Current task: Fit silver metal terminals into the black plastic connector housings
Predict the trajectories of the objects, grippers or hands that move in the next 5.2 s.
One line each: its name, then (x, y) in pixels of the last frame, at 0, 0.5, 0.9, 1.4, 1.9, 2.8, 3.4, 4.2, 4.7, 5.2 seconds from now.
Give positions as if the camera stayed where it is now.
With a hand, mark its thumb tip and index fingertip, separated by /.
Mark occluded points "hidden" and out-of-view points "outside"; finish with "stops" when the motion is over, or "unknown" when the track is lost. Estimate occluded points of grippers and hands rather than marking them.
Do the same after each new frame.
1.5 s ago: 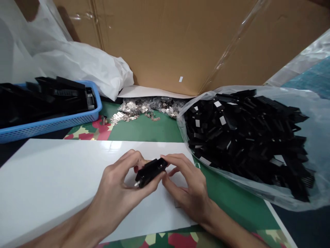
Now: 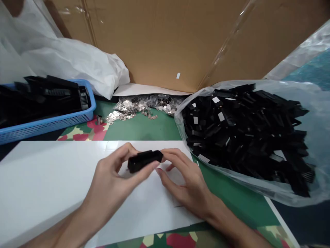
black plastic connector housing: (145, 161) (143, 152) (145, 155) (146, 160) (149, 176) (151, 181) (142, 154) (145, 156) (145, 159) (146, 163)
left hand: (151, 161)/(137, 165) (151, 150)/(145, 158) (154, 155)/(150, 156) (154, 163)/(147, 162) (147, 178)/(152, 175) (147, 185)/(154, 178) (146, 156)/(138, 164) (153, 156)/(146, 162) (155, 160)/(147, 166) (156, 161)/(147, 169)
right hand: (163, 169)/(155, 155) (161, 162)/(156, 148) (169, 162)/(160, 150) (170, 171)/(163, 161) (164, 164)/(160, 163) (168, 168)/(161, 166) (160, 170)/(159, 149) (169, 166)/(164, 169) (169, 171)/(163, 174) (169, 174)/(165, 180)

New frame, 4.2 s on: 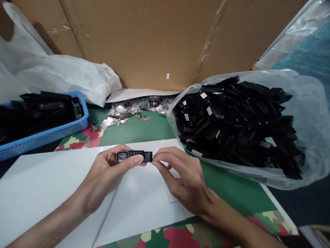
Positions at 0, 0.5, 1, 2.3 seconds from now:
black plastic connector housing: (135, 156) (135, 159) (136, 162) (196, 106)
left hand: (142, 156)/(137, 162) (144, 159)/(139, 165) (145, 160)/(139, 168) (131, 161)/(123, 138)
right hand: (159, 163)/(152, 166) (158, 168)/(152, 171) (158, 171)/(155, 176) (200, 114)/(203, 105)

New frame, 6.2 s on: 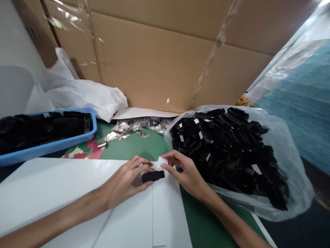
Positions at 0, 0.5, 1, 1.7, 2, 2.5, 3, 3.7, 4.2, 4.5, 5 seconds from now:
black plastic connector housing: (153, 176) (153, 176) (154, 177) (151, 176) (148, 170) (148, 171) (144, 167) (147, 173) stops
small white label: (163, 162) (156, 174) (154, 176) (152, 176) (147, 170) (147, 173) (143, 169) hidden hidden hidden hidden
left hand: (151, 178)/(155, 171) (152, 182)/(151, 175) (152, 181)/(151, 174) (148, 181)/(156, 171) (144, 175)/(152, 162) (144, 176)/(152, 163) (146, 170)/(148, 162) (148, 180)/(151, 171) stops
right hand: (163, 165)/(162, 160) (157, 176)/(153, 170) (155, 178)/(151, 172) (153, 144)/(151, 141) (151, 135)/(147, 136) (163, 164)/(163, 164) (163, 166)/(155, 165) (163, 167)/(157, 162) (160, 169)/(156, 170) (160, 167)/(156, 169) (159, 169)/(155, 174)

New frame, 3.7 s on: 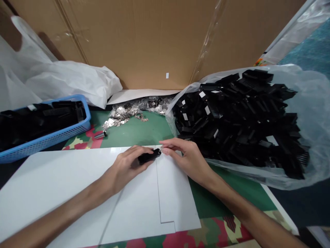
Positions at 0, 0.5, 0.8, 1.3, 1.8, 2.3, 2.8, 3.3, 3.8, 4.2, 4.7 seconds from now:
black plastic connector housing: (149, 156) (148, 159) (148, 158) (147, 159) (149, 159) (145, 157) (140, 154) (143, 162) (143, 164) (145, 167) (147, 159)
left hand: (151, 162)/(153, 154) (151, 164)/(155, 156) (151, 164)/(155, 156) (151, 164)/(156, 155) (150, 165)/(159, 154) (146, 161)/(157, 154) (144, 150)/(153, 149) (148, 161)/(159, 160) (152, 168)/(152, 149) (138, 148)/(138, 144) (114, 128)/(116, 125)
right hand: (165, 149)/(158, 144) (162, 151)/(158, 153) (162, 150)/(157, 152) (161, 152)/(157, 157) (157, 161)/(151, 145) (153, 163)/(151, 149) (157, 158)/(148, 146) (165, 163)/(154, 156) (158, 163)/(154, 142) (156, 163)/(152, 151) (157, 161)/(156, 156)

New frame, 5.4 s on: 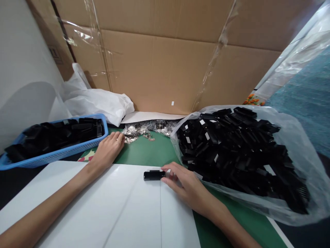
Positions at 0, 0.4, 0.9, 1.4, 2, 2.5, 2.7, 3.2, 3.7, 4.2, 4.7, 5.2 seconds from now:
black plastic connector housing: (155, 176) (156, 174) (157, 174) (155, 170) (155, 179) (154, 181) (154, 182) (153, 182) (153, 184) (153, 180) (151, 178) (155, 186)
silver metal terminal: hidden (147, 154) (167, 166) (163, 171) (166, 169) (164, 173) (163, 174) (161, 172) hidden hidden hidden hidden
left hand: (124, 140)/(125, 142) (144, 152)/(143, 158) (157, 181)/(156, 165) (153, 165)/(158, 167) (160, 179)/(165, 182) (165, 186)/(164, 183) (164, 186)/(165, 181) (159, 186)/(161, 173) (158, 186)/(161, 171) (158, 184)/(160, 172) (155, 183)/(159, 170) (157, 189)/(162, 173)
right hand: (164, 178)/(162, 173) (170, 168)/(165, 161) (170, 167)/(168, 168) (169, 174)/(164, 174) (171, 171)/(169, 169) (168, 173)/(165, 173) (167, 175)/(163, 177) (167, 176)/(162, 173) (166, 177)/(161, 174) (167, 177)/(160, 174) (163, 170)/(160, 167) (163, 177)/(161, 181)

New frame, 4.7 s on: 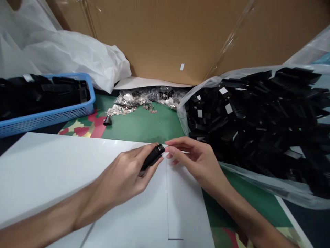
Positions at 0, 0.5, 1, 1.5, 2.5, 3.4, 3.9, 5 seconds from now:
black plastic connector housing: (153, 157) (156, 166) (158, 166) (158, 166) (156, 173) (154, 169) (155, 172) (143, 154)
left hand: (157, 162)/(163, 147) (160, 168)/(166, 151) (159, 169)/(166, 152) (158, 170)/(165, 153) (159, 173)/(168, 158) (157, 172)/(163, 158) (158, 172)/(166, 157) (153, 146)/(160, 157)
right hand: (168, 148)/(164, 144) (167, 156)/(165, 160) (168, 156)/(167, 161) (166, 155)/(164, 161) (165, 164)/(171, 169) (167, 160)/(163, 165) (166, 161)/(164, 165) (163, 160)/(156, 145)

